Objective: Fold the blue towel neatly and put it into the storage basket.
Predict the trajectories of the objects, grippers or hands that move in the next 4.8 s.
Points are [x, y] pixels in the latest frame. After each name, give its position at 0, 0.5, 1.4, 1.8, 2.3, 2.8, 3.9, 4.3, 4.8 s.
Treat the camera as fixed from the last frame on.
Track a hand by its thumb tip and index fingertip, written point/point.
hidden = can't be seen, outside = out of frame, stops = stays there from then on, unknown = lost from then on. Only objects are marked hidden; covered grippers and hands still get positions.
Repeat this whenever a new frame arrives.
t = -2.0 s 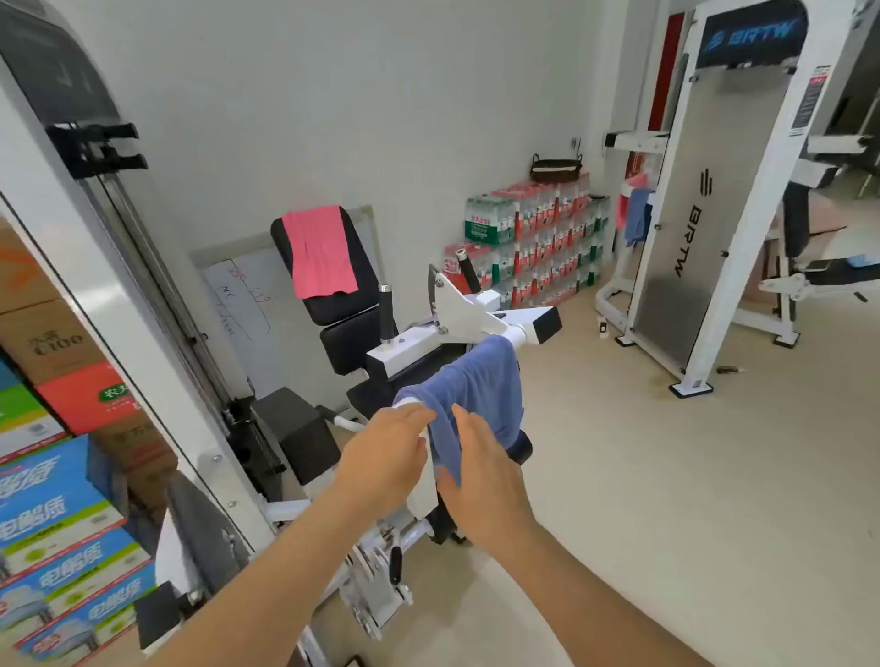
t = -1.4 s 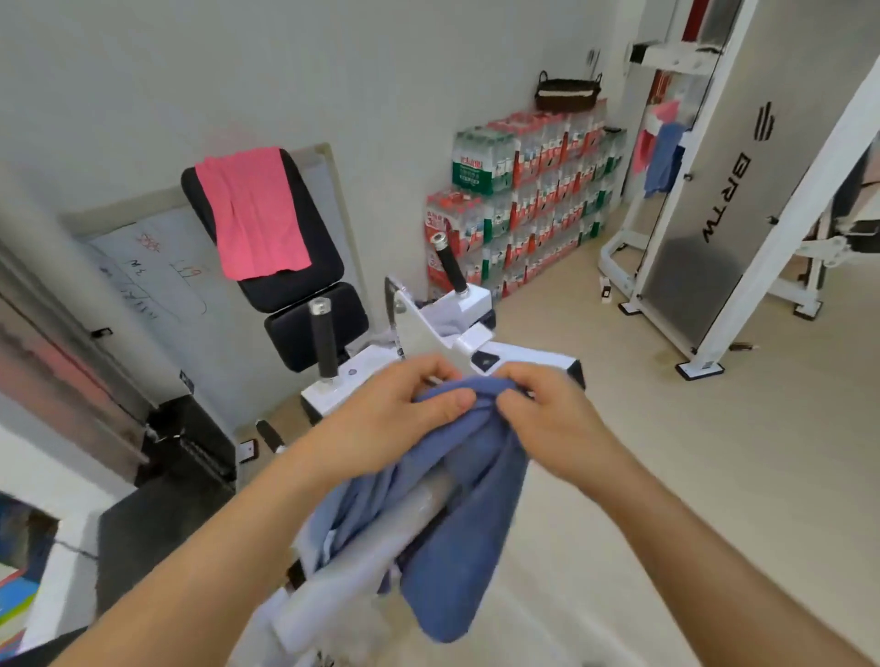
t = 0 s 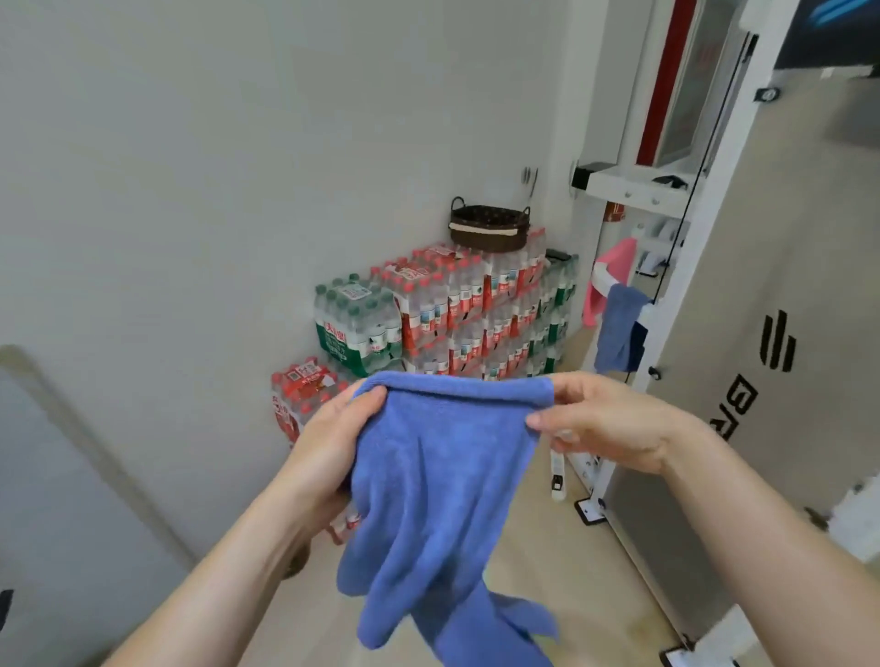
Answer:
blue towel: [440, 495] [481, 312] [411, 269] [425, 271] [429, 257] [415, 246] [392, 257] stops
left hand: [387, 387]/[413, 386] [422, 336]/[419, 335] [361, 277]/[362, 269] [420, 274]/[416, 273] [422, 259]/[414, 255] [377, 286]/[365, 286] [320, 286]/[311, 279] [317, 300]/[321, 296] [325, 300]/[319, 304]
right hand: [523, 424]/[504, 418] [554, 228]/[549, 238] [443, 238]/[448, 231] [438, 250]/[447, 243] [432, 247]/[430, 232] [381, 284]/[383, 285] [361, 326]/[339, 307] [365, 315]/[352, 300] [353, 281]/[351, 273]

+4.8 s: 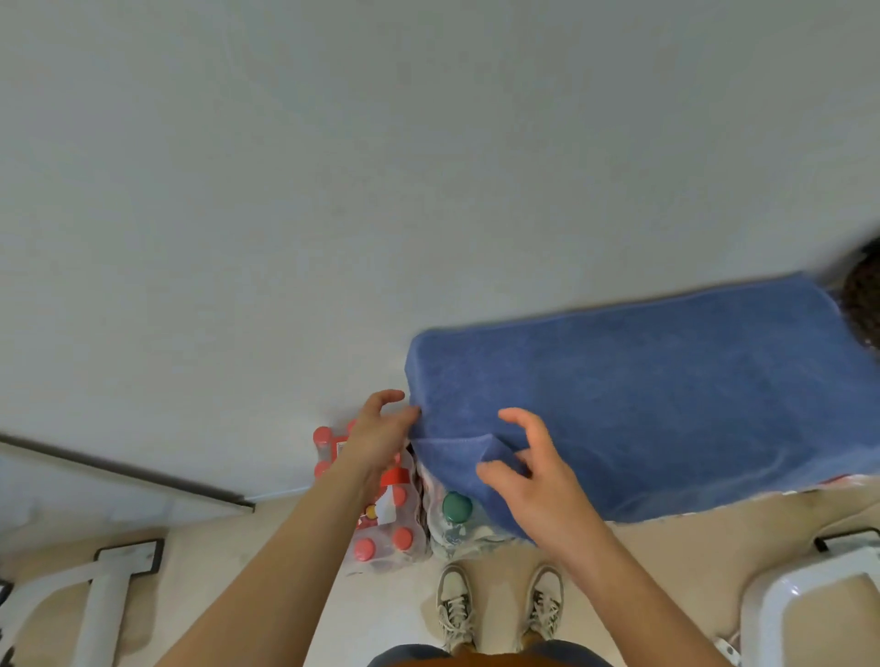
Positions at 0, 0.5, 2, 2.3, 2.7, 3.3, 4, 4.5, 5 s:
blue towel: [639, 406] [675, 395] [745, 397] [820, 377] [852, 370] [876, 366] [818, 366] outside [662, 455]
left hand: [417, 409]/[408, 395] [413, 389]/[431, 371] [725, 326]/[738, 326] [836, 280]/[859, 274] [865, 265]/outside [877, 249]/outside [693, 313]/[644, 334] [830, 413]/[847, 393] [557, 525]/[590, 507]
right hand: [482, 459]/[493, 411] [593, 447]/[570, 438] [800, 301]/[802, 284] [838, 276]/[831, 279] [873, 266]/[859, 252] outside outside outside [626, 291]/[600, 290]

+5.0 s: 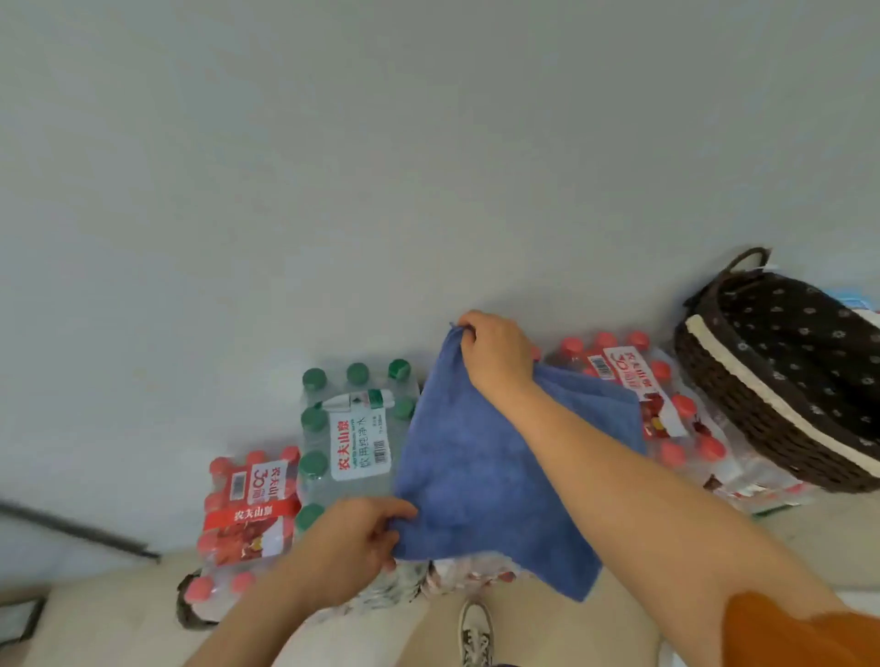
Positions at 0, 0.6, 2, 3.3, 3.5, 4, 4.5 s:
blue towel: [495, 468] [428, 491] [476, 449] [454, 445] [455, 448] [460, 438] [455, 441]
left hand: [391, 530]/[426, 514] [324, 584]/[346, 541] [483, 362]/[477, 361] [373, 372]/[370, 373] [373, 379]/[376, 370] [334, 357]/[325, 357] [328, 351]/[317, 356]
right hand: [478, 326]/[461, 325] [376, 369]/[359, 369] [549, 362]/[553, 368] [525, 345]/[525, 340] [524, 347]/[520, 347] [526, 330]/[533, 337] [511, 380]/[505, 372]

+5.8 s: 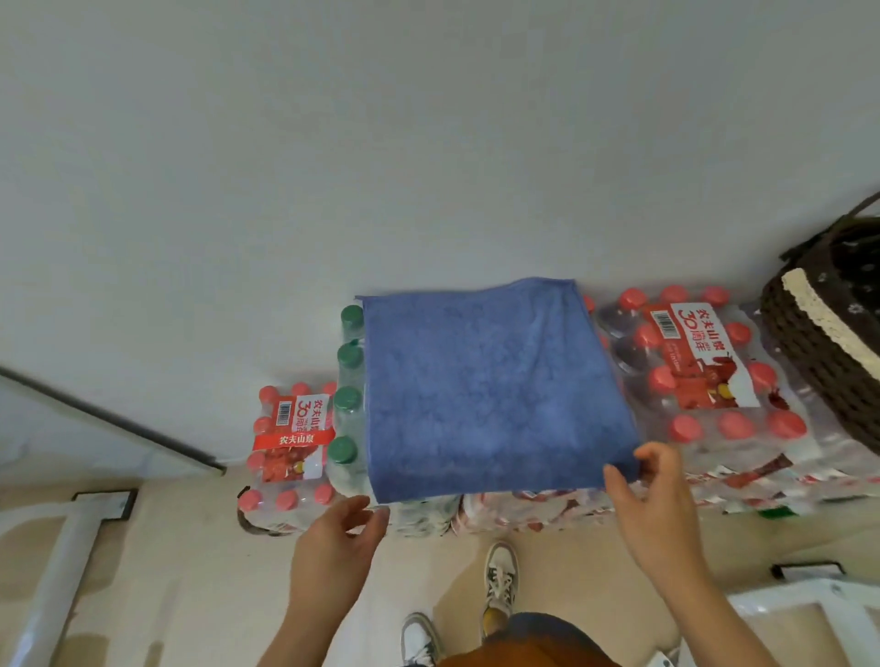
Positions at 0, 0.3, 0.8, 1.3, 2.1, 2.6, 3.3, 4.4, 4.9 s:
blue towel: [488, 392] [488, 397] [490, 426] [491, 424] [488, 377] [487, 380] [488, 286] [477, 360] [481, 364]
left hand: [383, 510]/[369, 503] [394, 491]/[386, 507] [384, 544]/[386, 513] [371, 510]/[377, 516] [367, 322]/[373, 327] [380, 327]/[378, 321] [365, 316]/[365, 318] [405, 410]/[401, 402] [374, 400]/[387, 400]
right hand: [606, 468]/[629, 455] [617, 475]/[633, 484] [642, 487]/[644, 487] [649, 516]/[657, 524] [589, 319]/[586, 316] [575, 328]/[558, 309] [617, 302]/[607, 285] [541, 407]/[531, 362] [587, 370]/[568, 358]

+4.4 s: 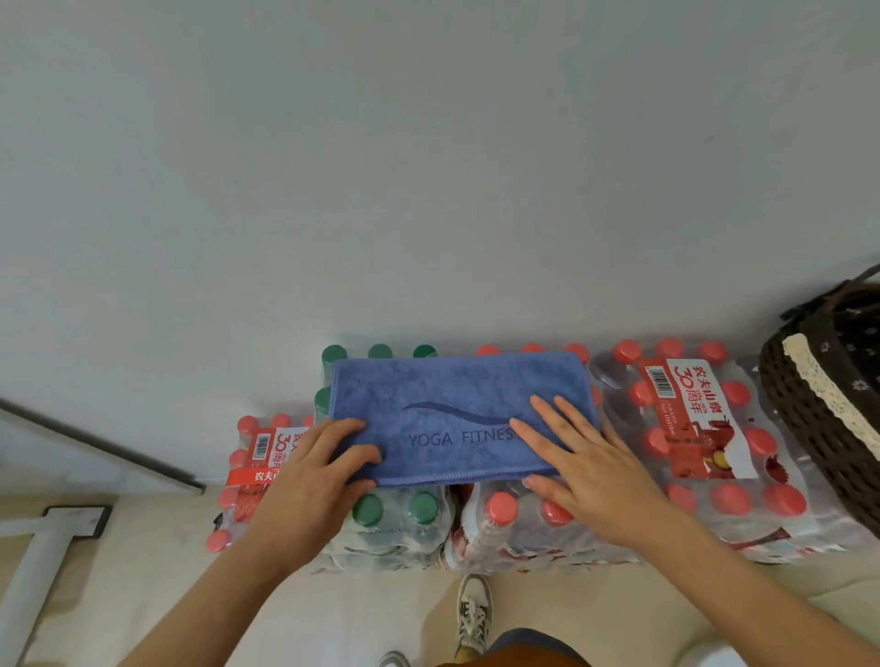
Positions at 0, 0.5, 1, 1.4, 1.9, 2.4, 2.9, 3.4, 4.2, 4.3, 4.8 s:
blue towel: [461, 417] [464, 423] [437, 447] [452, 445] [463, 441] [473, 452] [510, 439] [565, 403] [553, 424] stops
left hand: [379, 473]/[378, 458] [347, 459]/[361, 458] [328, 397]/[332, 391] [432, 380]/[440, 358] [440, 400]/[447, 386] [468, 378]/[461, 370] [493, 408]/[483, 383] [544, 344]/[536, 327] [502, 480]/[528, 460] [523, 481]/[532, 460] [522, 499]/[532, 455]
right hand: [526, 471]/[519, 418] [576, 434]/[557, 420] [550, 384]/[546, 387] [445, 373]/[463, 391] [473, 361]/[475, 349] [467, 367]/[444, 365] [513, 391]/[506, 355] [612, 429]/[613, 387] [584, 496]/[577, 460] [602, 458]/[602, 428] [604, 461]/[626, 438]

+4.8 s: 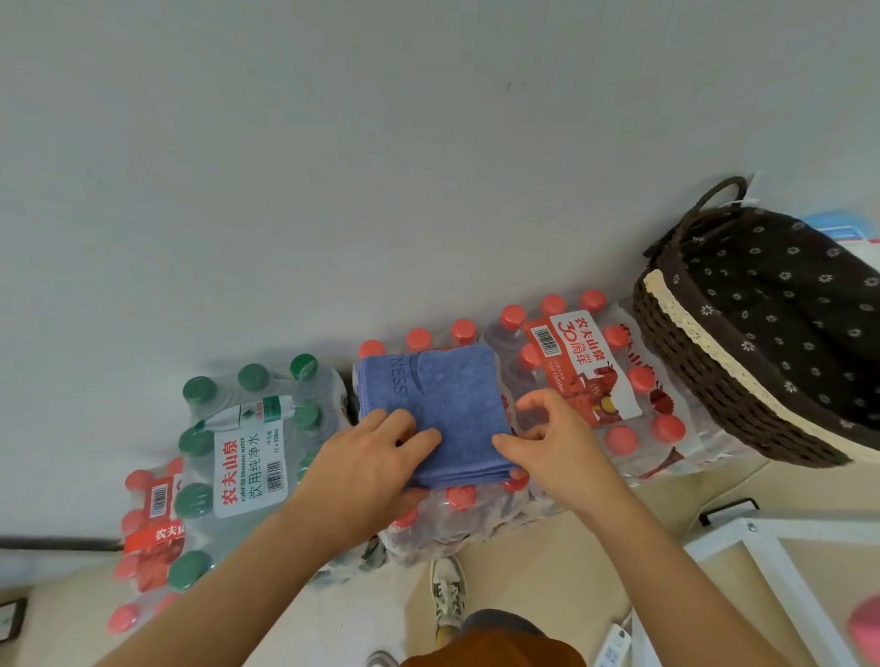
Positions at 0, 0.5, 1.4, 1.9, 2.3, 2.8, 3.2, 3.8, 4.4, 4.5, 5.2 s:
blue towel: [440, 413] [431, 397] [441, 400] [446, 395] [448, 393] [452, 420] [428, 438] [709, 277] [763, 272] [759, 273] [739, 267]
left hand: [419, 496]/[425, 447] [391, 479]/[406, 471] [405, 394]/[398, 395] [410, 367]/[400, 357] [406, 397]/[415, 365] [412, 462]/[410, 438] [399, 456]/[385, 418] [641, 269]/[614, 226] [771, 310]/[758, 256] [742, 300]/[750, 258] [747, 282]/[724, 261]
right hand: [494, 437]/[512, 408] [453, 485]/[449, 459] [477, 393]/[470, 396] [473, 375]/[477, 359] [484, 391]/[480, 362] [485, 455]/[478, 430] [468, 436]/[467, 369] [792, 257]/[833, 237] [784, 246]/[764, 243] [781, 275]/[753, 257] [779, 318]/[748, 284]

